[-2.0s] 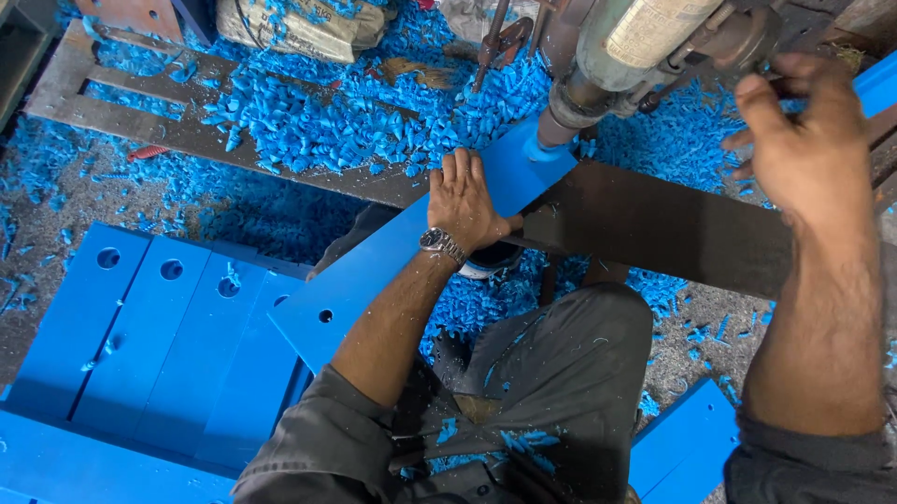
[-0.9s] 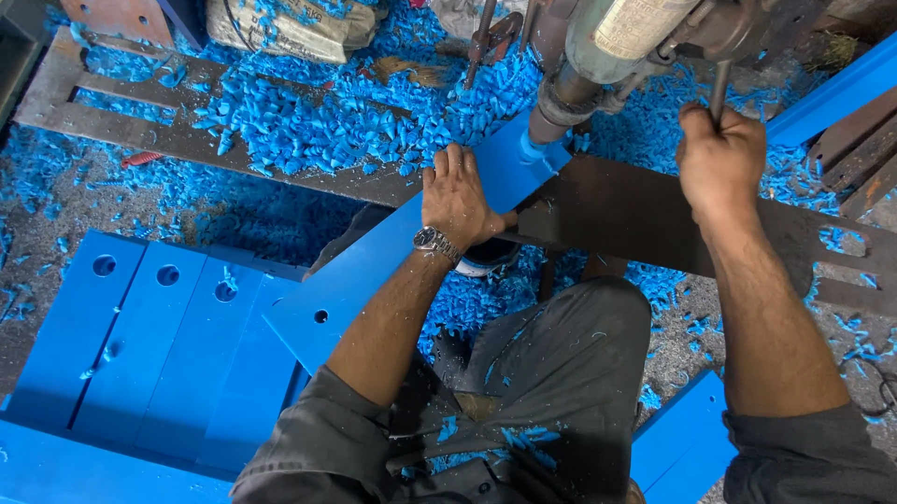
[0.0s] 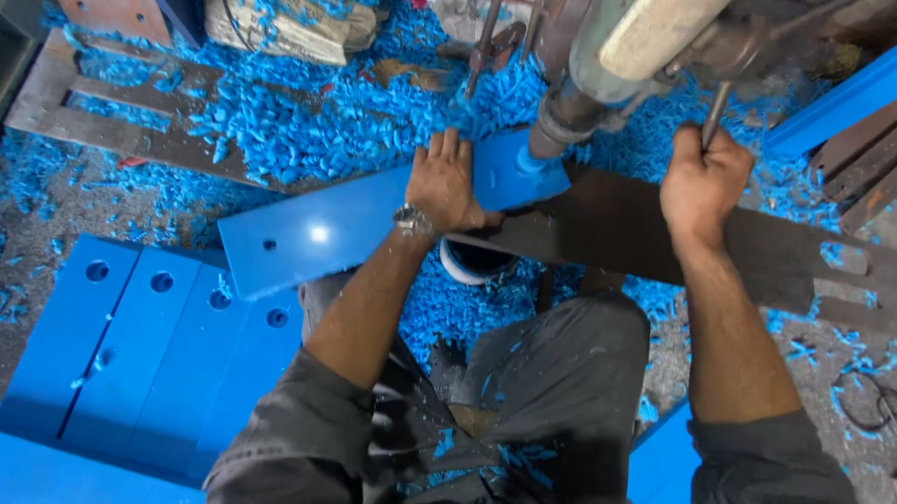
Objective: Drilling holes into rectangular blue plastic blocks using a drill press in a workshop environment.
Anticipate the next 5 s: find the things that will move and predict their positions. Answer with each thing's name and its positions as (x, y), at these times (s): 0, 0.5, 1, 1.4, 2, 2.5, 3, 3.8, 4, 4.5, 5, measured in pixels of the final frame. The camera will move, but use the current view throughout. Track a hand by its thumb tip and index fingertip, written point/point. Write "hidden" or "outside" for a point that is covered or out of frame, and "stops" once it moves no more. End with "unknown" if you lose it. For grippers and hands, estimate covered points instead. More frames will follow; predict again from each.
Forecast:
blue plastic block with two holes: (395, 211) (397, 215) (398, 215) (408, 232) stops
drill press feed handle with spokes: (734, 45) (734, 51) (737, 50) (739, 45) (749, 52) (749, 55) (753, 53) (761, 54) (750, 50) (751, 40) (749, 42)
left hand: (495, 219)/(464, 148) (496, 219)/(462, 155) (498, 221)/(463, 155) (505, 225)/(464, 153) (510, 226)/(470, 162) (513, 230)/(469, 162) (514, 230)/(469, 166) (512, 229)/(469, 164) (511, 228)/(469, 167) (510, 227)/(466, 161) (511, 224)/(463, 159)
right hand: (689, 133)/(685, 170) (686, 132)/(679, 162) (688, 125)/(679, 144) (692, 108)/(679, 136) (697, 102)/(683, 128) (697, 103)/(685, 126) (701, 99)/(687, 125) (687, 82)/(687, 111) (684, 93)/(685, 118) (896, 151)/(855, 136) outside/(879, 137)

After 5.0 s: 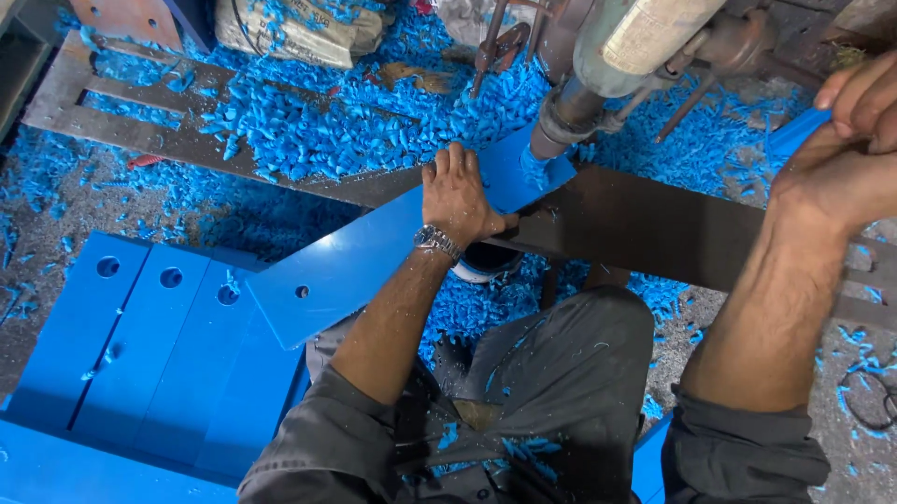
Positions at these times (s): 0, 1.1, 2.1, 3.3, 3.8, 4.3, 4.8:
left hand: (511, 220)/(464, 156) (510, 217)/(462, 153) (509, 217)/(465, 150) (504, 218)/(464, 154) (505, 220)/(461, 157) (506, 225)/(462, 156) (502, 251)/(464, 178)
right hand: outside/(863, 131) (786, 42)/(790, 35) (748, 95)/(751, 118) (746, 100)/(756, 120) unknown

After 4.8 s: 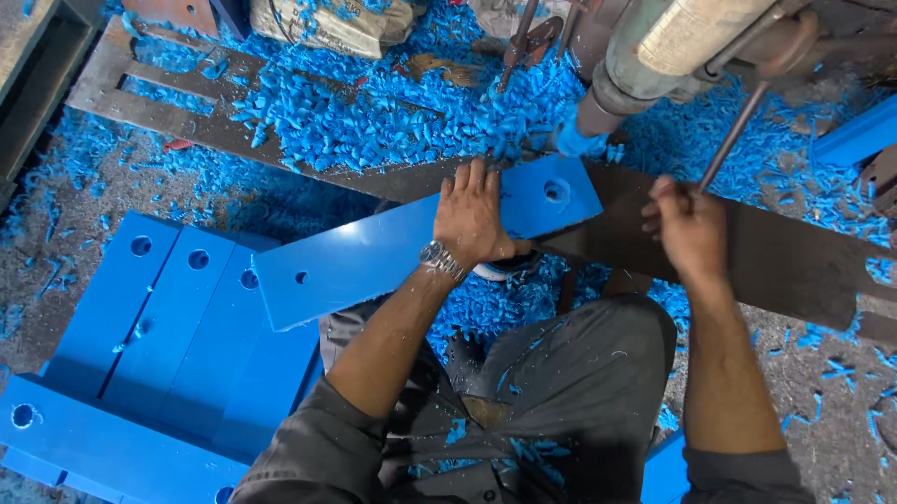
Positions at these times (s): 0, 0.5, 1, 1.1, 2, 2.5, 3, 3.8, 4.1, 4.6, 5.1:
blue plastic block with two holes: (428, 237) (413, 323) (428, 335) (435, 340) (423, 345) (424, 348) (422, 358) (593, 303) (448, 308) (427, 289) (435, 274)
drill press feed handle with spokes: (782, 42) (777, 137) (777, 137) (777, 137) (777, 137) (777, 137) (777, 137) (777, 137) (777, 137) (777, 137) (799, 42)
left hand: (524, 249)/(489, 173) (510, 351)/(503, 263) (518, 373)/(516, 279) (518, 382)/(520, 287) (511, 392)/(520, 297) (505, 409)/(534, 323) (509, 415)/(526, 396) (469, 373)/(511, 314) (426, 371)/(455, 288) (414, 345)/(426, 261) (439, 325)/(440, 248)
right hand: (655, 186)/(653, 202) (548, 316)/(556, 307) (671, 340)/(682, 346) (653, 347)/(665, 346) (562, 370)/(570, 367) (645, 335)/(657, 326) (387, 386)/(405, 341) (643, 362)/(630, 353) (562, 293)/(536, 292) (777, 158)/(776, 150) (876, 4)/outside

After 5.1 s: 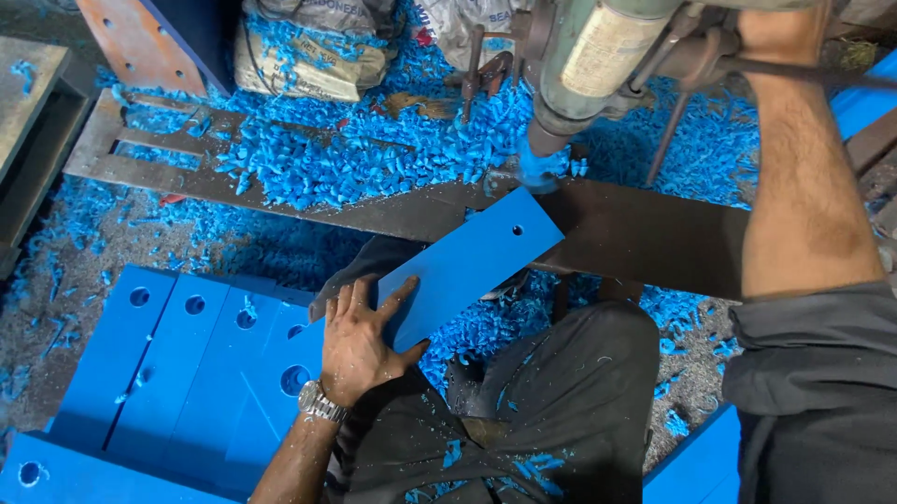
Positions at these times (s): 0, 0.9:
blue plastic block with two holes: (412, 301) (426, 256)
left hand: (421, 350)/(414, 276) (490, 255)/(468, 186)
right hand: (780, 14)/outside (719, 5)/(716, 21)

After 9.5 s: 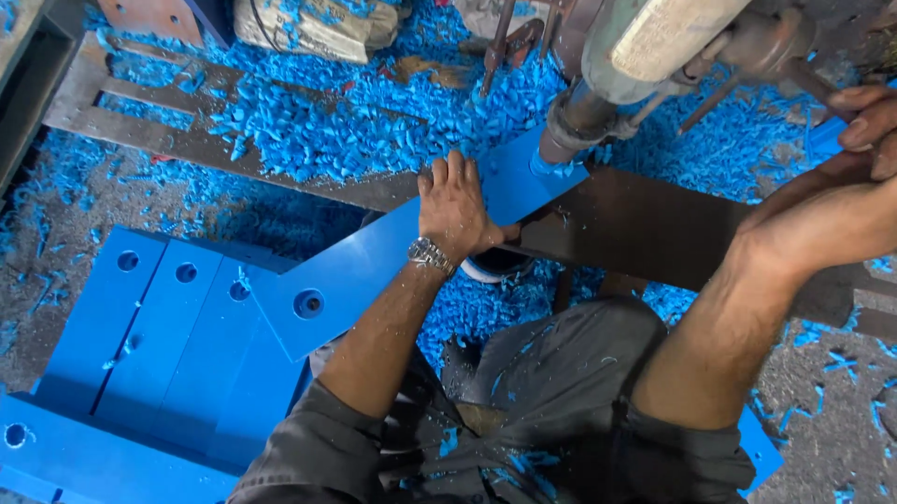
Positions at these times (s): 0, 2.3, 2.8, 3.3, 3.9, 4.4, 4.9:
blue plastic block with two holes: (418, 242) (425, 253) (429, 253) (430, 256) (427, 270) (348, 374) (304, 408)
drill press feed handle with spokes: (768, 45) hidden (781, 72) (787, 78) (771, 95) (775, 71) (775, 71)
left hand: (514, 240)/(468, 177) (520, 248)/(475, 176) (522, 246)/(478, 177) (523, 253)/(477, 184) (481, 292)/(433, 216) (390, 383)/(406, 341) (309, 449)/(319, 427)

